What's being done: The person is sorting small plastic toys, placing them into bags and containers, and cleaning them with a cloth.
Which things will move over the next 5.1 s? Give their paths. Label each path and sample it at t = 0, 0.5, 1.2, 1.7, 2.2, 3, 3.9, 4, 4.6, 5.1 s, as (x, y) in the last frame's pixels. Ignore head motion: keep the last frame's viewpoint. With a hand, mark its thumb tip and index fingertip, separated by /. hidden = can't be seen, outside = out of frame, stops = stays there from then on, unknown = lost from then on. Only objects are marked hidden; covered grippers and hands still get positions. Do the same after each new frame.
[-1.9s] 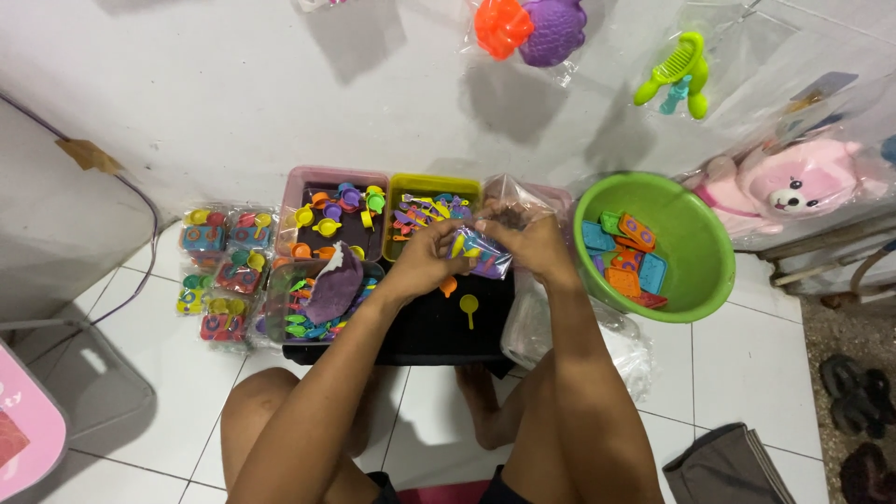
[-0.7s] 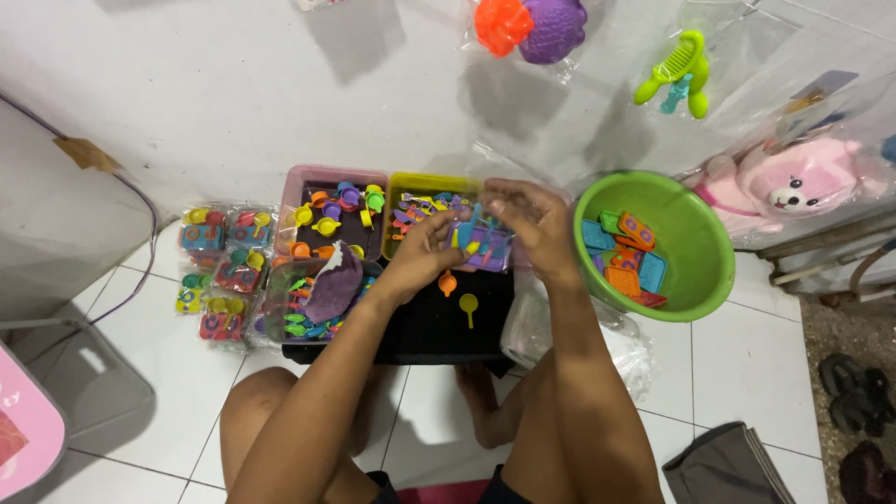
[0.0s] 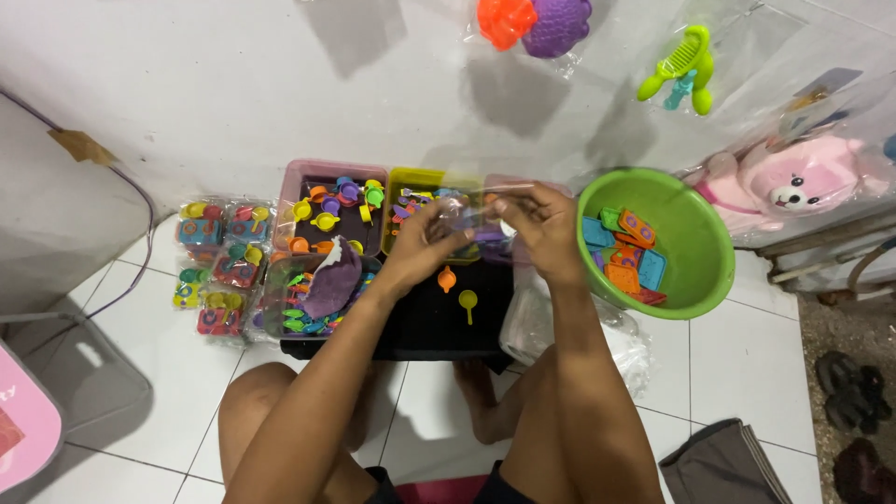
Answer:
clear plastic bag with purple toy stove set: (476, 231) (438, 227) (414, 214) (432, 214) (448, 213) (447, 245) (442, 226) (441, 227) (445, 233) (450, 233)
yellow toy frying pan: (468, 301) (468, 301) (487, 235) (506, 171) (469, 184) (472, 202) (505, 154) (498, 157) (477, 189) (471, 208)
left hand: (481, 237)/(471, 206) (419, 185)/(437, 172) (391, 160)/(408, 137) (417, 178)/(432, 162) (439, 207)/(440, 169) (453, 224)/(444, 210) (449, 219)/(446, 205) (452, 220)/(448, 206) (457, 221)/(456, 208) (455, 211)/(454, 199)
right hand: (495, 202)/(495, 187) (479, 258)/(478, 256) (461, 287)/(466, 280) (507, 187)/(515, 177) (454, 205)/(474, 192) (483, 196)/(477, 204) (520, 177)/(508, 154) (517, 180)/(501, 158) (478, 197)/(497, 188) (471, 208)/(480, 180)

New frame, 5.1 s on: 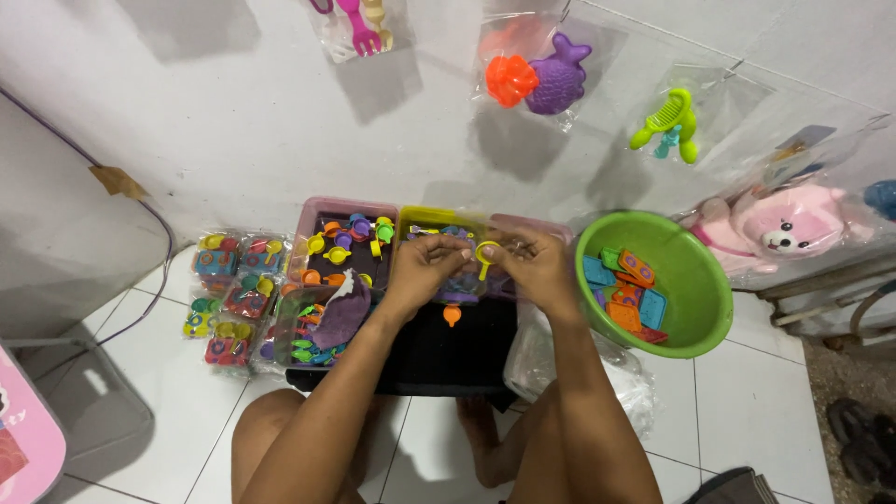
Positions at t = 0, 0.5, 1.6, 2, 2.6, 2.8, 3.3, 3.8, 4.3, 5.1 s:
clear plastic bag with purple toy stove set: (465, 274) (472, 278) (471, 280) (443, 253) (438, 250) (439, 253) (436, 281) (460, 315) (468, 316) (476, 303)
yellow toy frying pan: (487, 253) (502, 254) (483, 287) (453, 250) (454, 252) (452, 254) (452, 285) (466, 328) (472, 330) (482, 316)
orange toy pot: (451, 314) (451, 314) (451, 314) (451, 314) (470, 284) (478, 272) (501, 236) (541, 218) (533, 238) (501, 286)
left hand: (471, 254)/(469, 243) (468, 319)/(471, 267) (466, 303)/(473, 279) (438, 277)/(442, 236) (439, 276)/(443, 236) (438, 276)/(441, 236) (428, 302)/(441, 266) (445, 338)/(458, 311) (450, 338)/(466, 312) (463, 326)/(481, 297)
right hand: (485, 252)/(494, 226) (499, 246)/(506, 231) (479, 274)/(483, 252) (491, 258)/(488, 266) (452, 318)/(450, 316) (452, 325)/(450, 321) (507, 230)/(501, 239) (519, 233)/(539, 215) (524, 237)/(541, 225) (532, 228)/(538, 213)

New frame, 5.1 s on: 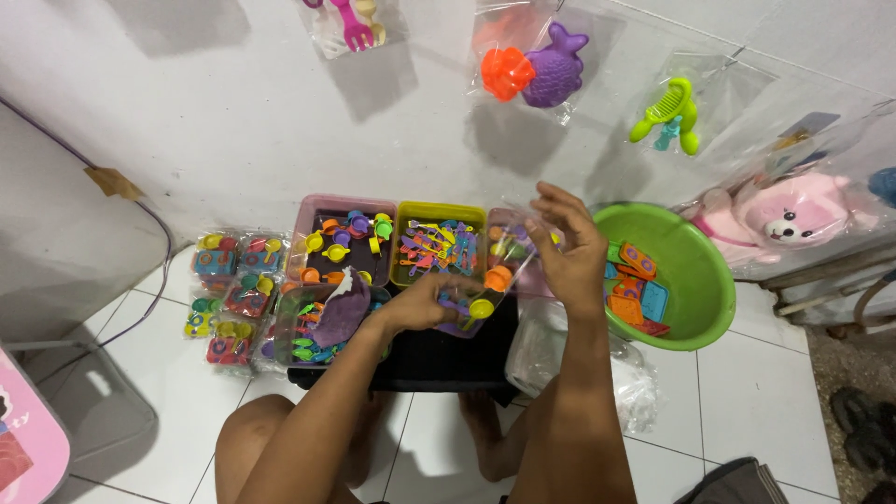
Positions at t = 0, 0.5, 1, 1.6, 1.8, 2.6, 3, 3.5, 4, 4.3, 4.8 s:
clear plastic bag with purple toy stove set: (473, 297) (468, 280) (468, 276) (467, 275) (469, 274) (469, 276) (468, 276) (470, 274) stops
yellow toy frying pan: (480, 309) (482, 285) (482, 281) (482, 279) (483, 278) (485, 279) (482, 278) (484, 277) (487, 274) stops
orange toy pot: (498, 279) (487, 258) (476, 258) (464, 263) (464, 261) (461, 267) (459, 269) (461, 264) stops
left hand: (461, 319)/(479, 290) (464, 305)/(477, 267) (464, 294)/(471, 261) (463, 292)/(469, 261) (462, 293)/(468, 261) (467, 293)/(470, 268) (471, 293)/(471, 270) (470, 290)/(469, 262) (469, 287)/(468, 257) (469, 287)/(468, 260) (467, 280)/(465, 248)
right hand: (528, 219)/(534, 204) (495, 269)/(504, 240) (491, 258)/(496, 242) (477, 253)/(479, 237) (476, 257)/(478, 236) (469, 257)/(474, 241) (462, 258)/(469, 238) (468, 251)/(475, 240) (472, 244)/(482, 237) (466, 246)/(477, 234) (471, 240)/(479, 225)

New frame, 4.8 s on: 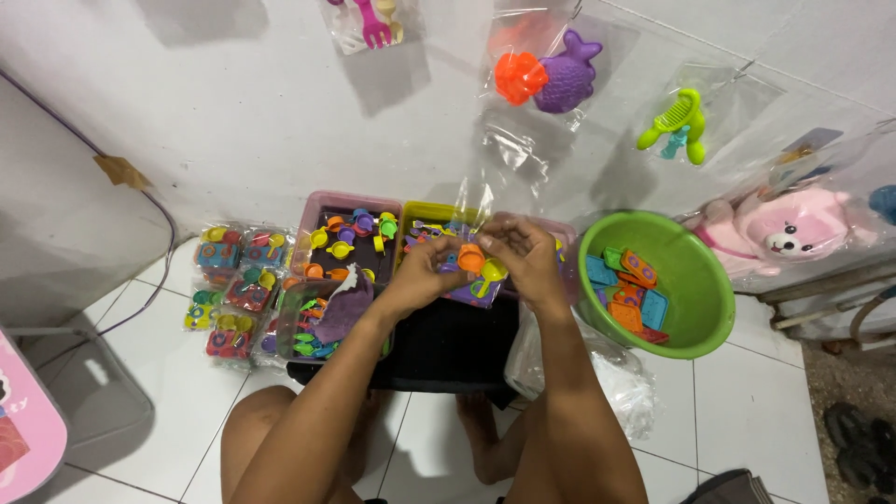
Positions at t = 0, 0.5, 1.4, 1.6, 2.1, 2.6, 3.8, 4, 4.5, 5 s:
yellow toy frying pan: (493, 272) (487, 266) (487, 263) (486, 257) (481, 254) (484, 256) (495, 242) (496, 242) (501, 248) (505, 247)
left hand: (474, 282)/(473, 250) (459, 242)/(466, 235) (475, 259)/(469, 244) (469, 251)/(467, 239) (462, 245)/(462, 238) (458, 235)/(462, 233) (450, 237)/(458, 227) (449, 234)/(457, 225) (456, 238)/(460, 224) (472, 254)/(470, 225)
right hand: (479, 242)/(488, 228) (478, 248)/(485, 237) (484, 242)/(490, 234) (477, 258)/(484, 232) (464, 272)/(474, 236) (487, 244)/(492, 235) (478, 252)/(485, 231) (480, 252)/(487, 226) (486, 254)/(495, 234) (492, 252)/(494, 231)

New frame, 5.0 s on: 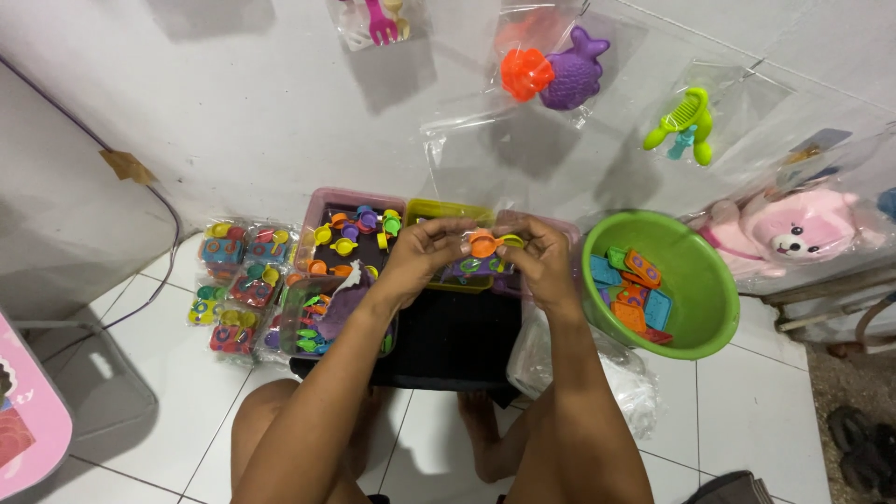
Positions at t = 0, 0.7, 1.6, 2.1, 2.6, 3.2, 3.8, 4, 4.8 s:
yellow toy frying pan: (508, 246) (507, 247) (502, 262) (496, 256) (490, 253) (490, 246) (487, 244) (483, 245) (509, 255)
orange toy pot: (482, 245) (478, 241) (479, 250) (468, 254) (464, 249) (463, 243) (462, 241) (457, 240) (481, 250)
left hand: (474, 253)/(473, 224) (478, 267)/(474, 238) (484, 268)/(483, 235) (459, 234)/(472, 237) (455, 230)/(458, 221) (448, 225)/(440, 209) (451, 231)/(450, 212) (449, 228)/(451, 219) (471, 270)/(467, 233)
right hand: (494, 251)/(496, 230) (490, 254)/(498, 230) (487, 248)/(498, 236) (494, 233)/(498, 225) (500, 230)/(507, 219) (513, 225)/(520, 218) (497, 234)/(506, 219) (500, 232)/(504, 222) (523, 224)/(529, 210)

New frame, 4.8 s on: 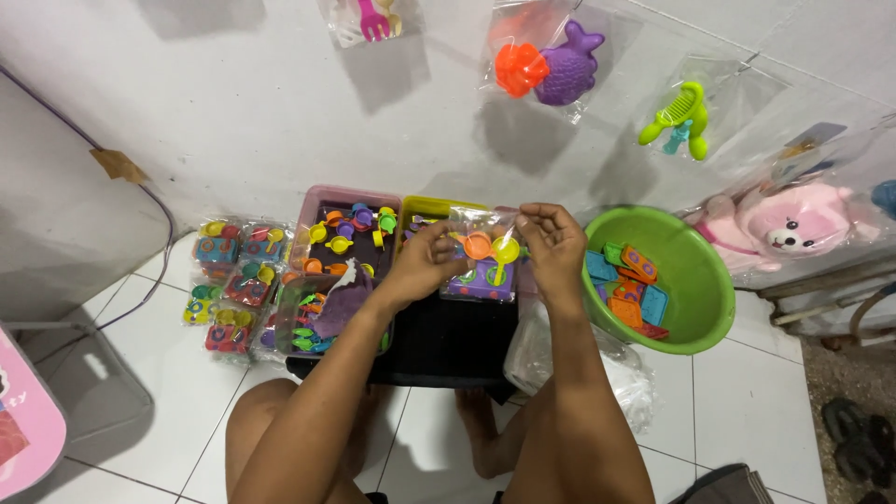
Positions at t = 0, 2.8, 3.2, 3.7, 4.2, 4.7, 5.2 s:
clear plastic bag with purple toy stove set: (480, 260) (309, 229) (351, 246) stops
yellow toy frying pan: (505, 251) (323, 226) (362, 242) (362, 242) hidden hidden hidden
orange toy pot: (477, 246) (304, 219) (353, 236) stops
purple cloth: (340, 301) (340, 301) (340, 301) (543, 289) (595, 308) (501, 275) (492, 267)
left hand: (468, 266)/(463, 229) (283, 236)/(263, 221) (349, 257)/(355, 249) (527, 277)/(519, 280) (529, 224)/(563, 235) (523, 226)/(553, 238) (452, 231)/(476, 241)
right hand: (519, 219)/(525, 206) (757, 355)/(738, 332) (734, 343)/(713, 364) (596, 299)/(634, 260) (578, 311)/(588, 251) (634, 233)/(638, 228) (640, 299)/(658, 303)

